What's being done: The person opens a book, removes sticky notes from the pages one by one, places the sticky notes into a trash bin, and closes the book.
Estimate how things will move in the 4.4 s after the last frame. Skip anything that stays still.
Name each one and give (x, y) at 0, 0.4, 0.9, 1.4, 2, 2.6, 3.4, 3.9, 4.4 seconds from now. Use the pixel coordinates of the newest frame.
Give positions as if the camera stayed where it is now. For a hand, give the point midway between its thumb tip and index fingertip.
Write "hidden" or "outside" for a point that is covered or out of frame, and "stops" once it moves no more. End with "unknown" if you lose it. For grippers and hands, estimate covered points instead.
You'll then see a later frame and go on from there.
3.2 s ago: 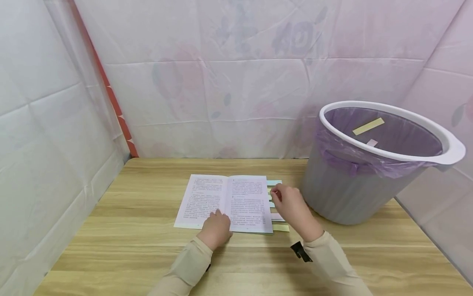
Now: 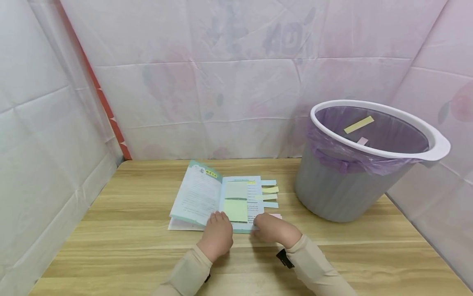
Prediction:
light green square sticky note: (236, 210) (236, 210) (236, 210) (227, 209) (230, 204) (233, 200) (245, 193) (259, 168) (320, 119)
right hand: (265, 238) (265, 237) (260, 231) (241, 218) (248, 215) (253, 208) (267, 197) (286, 173) (354, 130)

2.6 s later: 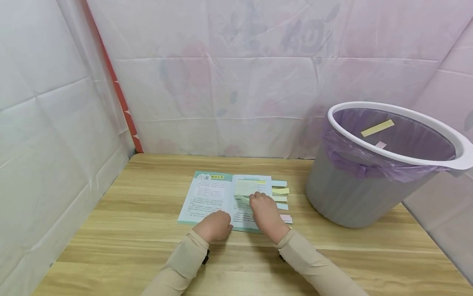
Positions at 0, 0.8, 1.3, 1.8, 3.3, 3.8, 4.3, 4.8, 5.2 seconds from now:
light green square sticky note: (244, 199) (257, 192) (275, 168) (345, 119) hidden hidden hidden hidden hidden
right hand: (263, 208) (278, 198) (300, 174) (379, 133) (354, 129) (255, 188) (251, 194) (259, 190) (262, 185)

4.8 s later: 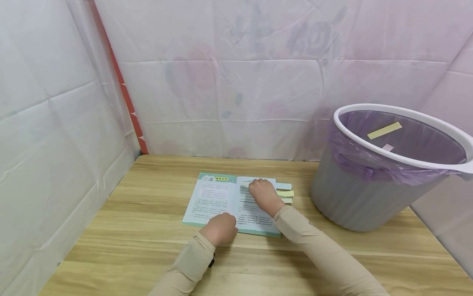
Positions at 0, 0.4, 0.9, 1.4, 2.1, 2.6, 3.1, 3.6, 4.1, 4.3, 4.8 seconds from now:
pale gray-green square sticky note: (247, 186) (248, 183) (251, 178) (258, 174) (267, 150) (325, 117) (386, 117) hidden hidden hidden hidden
right hand: (264, 192) (266, 187) (271, 182) (277, 175) (289, 156) (355, 133) (420, 124) (414, 129) (377, 132) (329, 160) (294, 216)

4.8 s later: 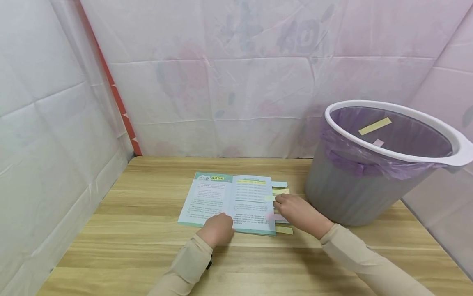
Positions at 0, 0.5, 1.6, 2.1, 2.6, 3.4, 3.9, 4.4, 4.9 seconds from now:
narrow pink sticky tab: (276, 217) (272, 216) (273, 216) (279, 185) (373, 114) hidden hidden hidden hidden
right hand: (290, 212) (286, 223) (285, 219) (295, 192) (396, 118) (390, 128) (283, 195) (285, 202) (284, 200)

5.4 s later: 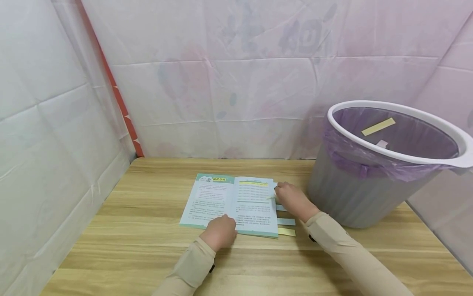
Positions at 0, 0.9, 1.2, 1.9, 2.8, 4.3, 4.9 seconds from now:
narrow pale green sticky tab: (272, 197) (292, 149) (353, 121) hidden hidden hidden hidden
left hand: (241, 236) (240, 237) (240, 238) (240, 238) (243, 242) (246, 234) (257, 226)
right hand: (287, 196) (316, 153) (383, 124) (404, 139) (287, 191) (279, 209) (262, 191)

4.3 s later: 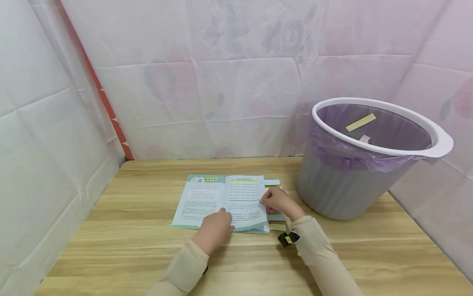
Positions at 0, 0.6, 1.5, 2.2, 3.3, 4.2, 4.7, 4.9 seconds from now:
pink square sticky note: hidden (246, 195) (246, 195) (244, 196) (240, 195) (243, 188) (250, 182) (253, 180)
left hand: (238, 231) (248, 222) (232, 226) (232, 230) stops
right hand: (270, 205) (252, 188) (256, 238) (258, 208) (250, 202) (260, 188) (267, 182) (270, 180)

